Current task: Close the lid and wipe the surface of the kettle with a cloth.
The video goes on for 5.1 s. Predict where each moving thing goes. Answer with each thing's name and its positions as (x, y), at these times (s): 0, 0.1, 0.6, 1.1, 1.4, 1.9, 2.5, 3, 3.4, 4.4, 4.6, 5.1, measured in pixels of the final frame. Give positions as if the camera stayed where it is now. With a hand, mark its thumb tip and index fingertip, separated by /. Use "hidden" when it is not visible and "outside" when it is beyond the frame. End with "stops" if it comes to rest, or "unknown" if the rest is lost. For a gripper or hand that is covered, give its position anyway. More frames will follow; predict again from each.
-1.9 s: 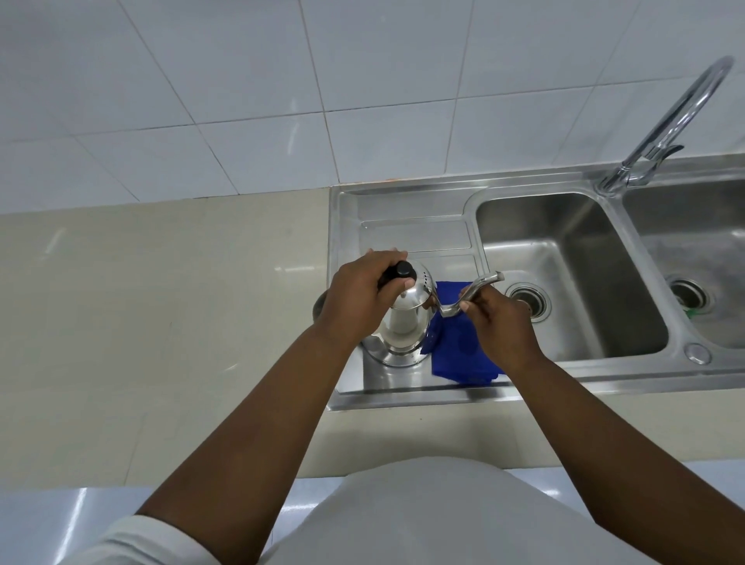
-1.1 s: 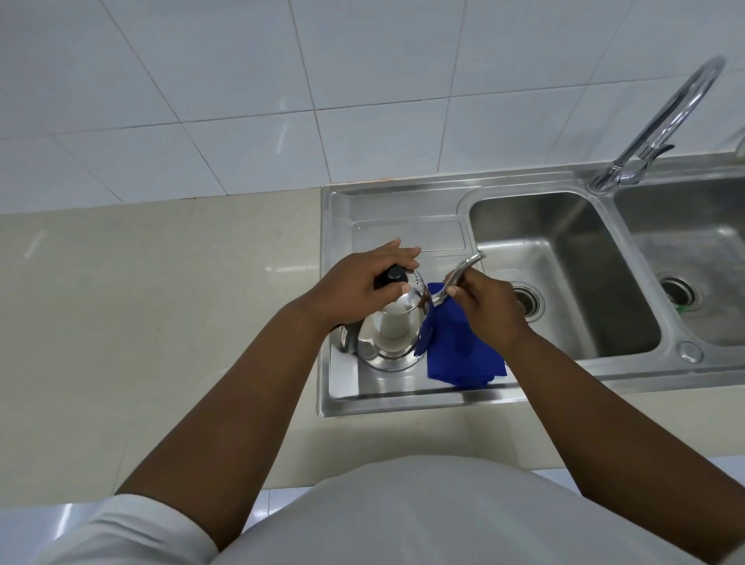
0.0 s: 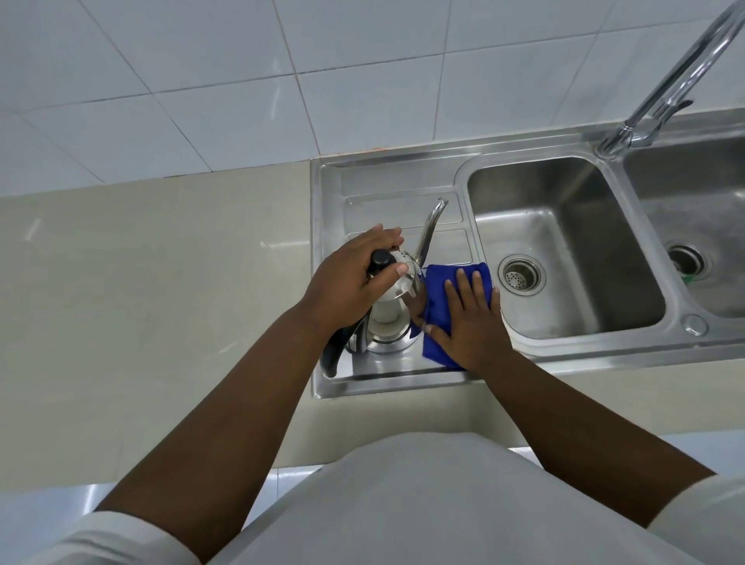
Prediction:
blue cloth: (454, 312) (455, 312) (427, 317) (414, 296) (409, 294) (406, 291) (406, 286) (407, 291) (412, 299) (413, 292) (422, 302) (416, 287)
left hand: (401, 263)/(400, 238) (400, 263)/(400, 238) (401, 266)/(395, 228) (402, 264)/(387, 218) (403, 263)/(383, 214) (399, 255)/(381, 213) (394, 252)/(383, 218) (393, 247)/(375, 226) (393, 243)/(371, 222) (400, 249)/(374, 223) (401, 248)/(374, 222) (407, 250)/(388, 214)
right hand: (429, 323)/(450, 285) (442, 319)/(449, 286) (431, 311)/(435, 269) (413, 283)/(419, 244) (405, 295)/(408, 249) (401, 300)/(404, 252) (397, 293)/(410, 243) (397, 298)/(414, 254) (400, 308)/(426, 265) (420, 281)/(423, 247) (430, 275)/(426, 253) (410, 291)/(422, 250)

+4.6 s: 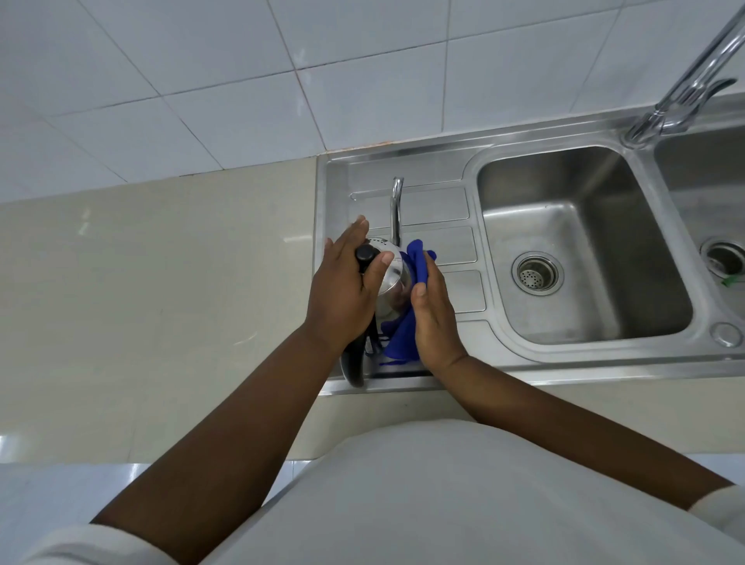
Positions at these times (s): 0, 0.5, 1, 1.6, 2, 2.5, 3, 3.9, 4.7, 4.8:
blue cloth: (412, 304) (401, 290) (408, 292) (405, 281) (397, 286) (403, 297) (409, 295) (402, 298) stops
left hand: (386, 250)/(363, 222) (391, 252)/(377, 214) (392, 254)/(369, 212) (387, 253)/(368, 207) (387, 256)/(370, 201) (392, 256)/(372, 197) (399, 265)/(372, 205) (393, 256)/(374, 211) stops
right hand: (416, 278)/(421, 253) (389, 295)/(411, 251) (400, 289)/(421, 246) (408, 259)/(402, 227) (390, 284)/(404, 238) (399, 287)/(415, 246) (410, 260)/(411, 236) (394, 291)/(420, 249) (390, 303)/(414, 252) (391, 304)/(406, 255)

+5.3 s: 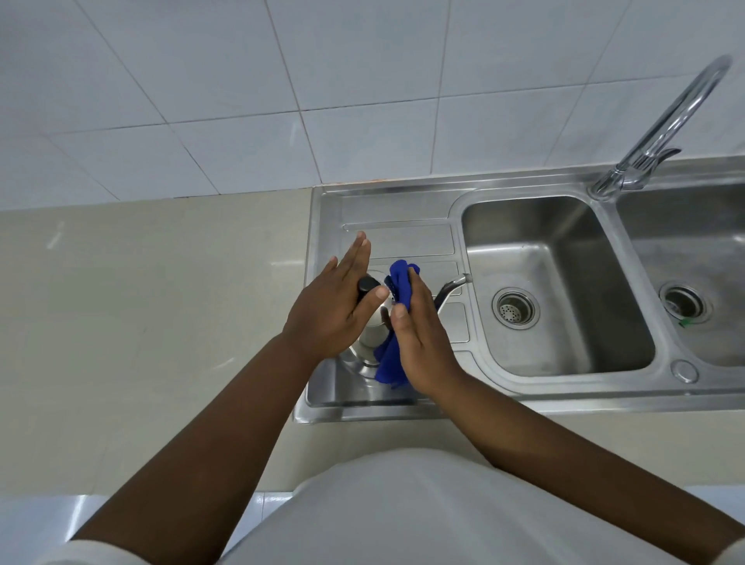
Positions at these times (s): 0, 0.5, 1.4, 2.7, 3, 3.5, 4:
blue cloth: (396, 323) (394, 320) (381, 318) (394, 320) (392, 313) (388, 315) (395, 318)
left hand: (384, 286)/(369, 240) (382, 289)/(372, 241) (373, 289)/(358, 252) (371, 283)/(340, 241) (376, 282)/(346, 241) (376, 286)/(363, 241) (384, 284)/(362, 241)
right hand: (395, 304)/(408, 271) (389, 276)/(379, 264) (380, 292)/(387, 261) (413, 281)/(389, 262) (402, 269)/(379, 252) (399, 296)/(390, 265) (407, 298)/(399, 273)

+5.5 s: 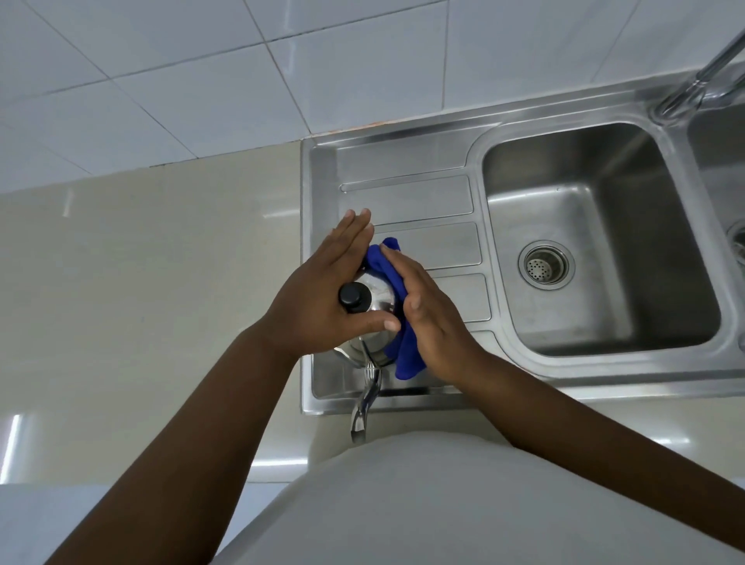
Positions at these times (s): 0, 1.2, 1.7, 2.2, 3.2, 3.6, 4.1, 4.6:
blue cloth: (400, 309) (412, 307) (409, 322) (390, 316) (409, 320) (386, 330) (391, 338) (403, 334)
left hand: (398, 315)/(370, 227) (398, 305)/(368, 224) (396, 299)/(368, 223) (395, 295)/(367, 223) (385, 280)/(365, 222) (382, 276)/(362, 220) (378, 273)/(361, 220) (380, 268)/(357, 219)
right hand: (406, 284)/(390, 252) (418, 261)/(392, 249) (416, 291)/(403, 259) (410, 260)/(383, 247) (413, 255)/(386, 258) (401, 270)/(386, 250) (414, 250)/(375, 259) (417, 247)/(383, 272)

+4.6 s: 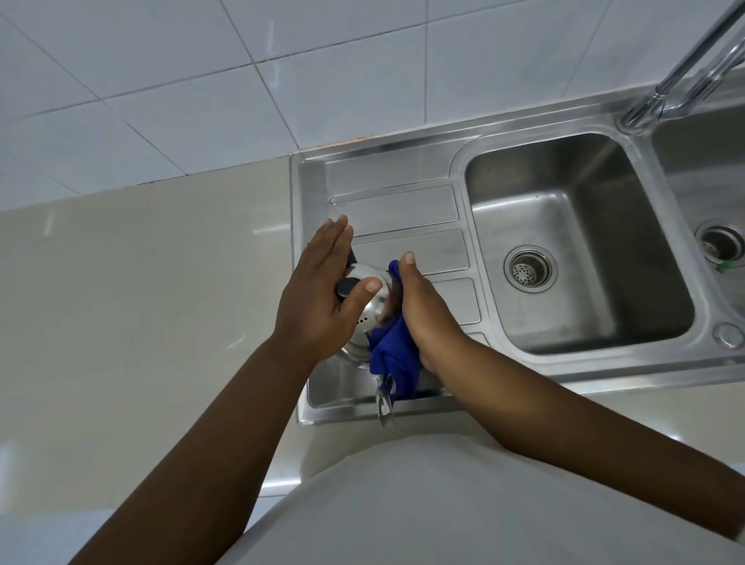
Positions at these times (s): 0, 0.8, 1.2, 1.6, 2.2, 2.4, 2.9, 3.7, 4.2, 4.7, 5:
blue cloth: (397, 337) (396, 331) (397, 340) (394, 311) (383, 299) (386, 299) (401, 292) (400, 297) (385, 305) (387, 303) (392, 304)
right hand: (407, 252)/(375, 278) (410, 266)/(404, 259) (412, 266)/(395, 277) (403, 267)/(389, 241) (376, 220)/(347, 226) (358, 249)/(356, 228) (353, 292)/(382, 257) (342, 329)/(385, 261) (358, 327)/(384, 262) (364, 320)/(395, 257) (380, 316)/(395, 253)

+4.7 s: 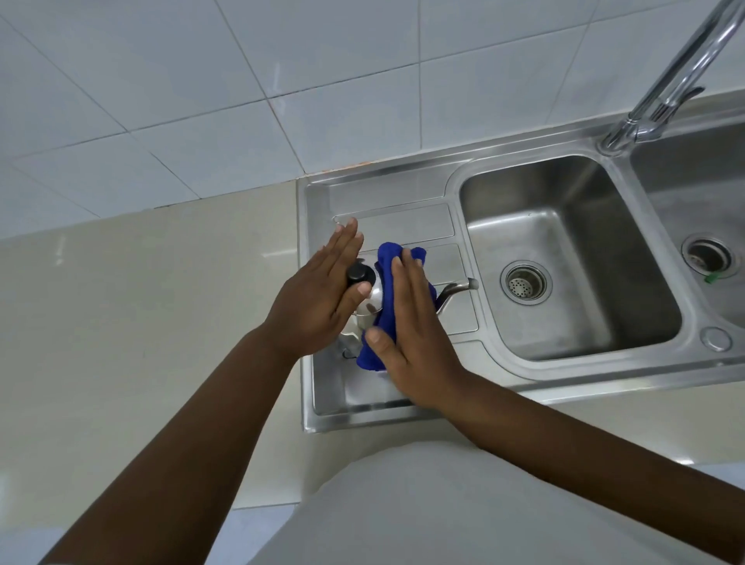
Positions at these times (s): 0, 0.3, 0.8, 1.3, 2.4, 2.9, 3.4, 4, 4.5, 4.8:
blue cloth: (388, 306) (393, 308) (394, 302) (396, 305) (398, 317) (394, 322) (394, 320) (392, 309) (389, 302) (380, 311)
left hand: (366, 278)/(358, 232) (372, 285)/(354, 235) (385, 273)/(382, 215) (382, 275)/(371, 218) (378, 275)/(372, 222) (377, 272)/(363, 222) (376, 272)/(356, 223) (372, 267)/(360, 218) (370, 266)/(356, 221) (367, 264)/(353, 223)
right hand: (367, 321)/(395, 264) (381, 317)/(394, 261) (386, 293)/(403, 249) (385, 290)/(395, 247) (379, 327)/(405, 267) (384, 327)/(411, 279) (384, 315)/(412, 270) (396, 292)/(408, 253) (398, 277)/(392, 239) (393, 283)/(400, 250)

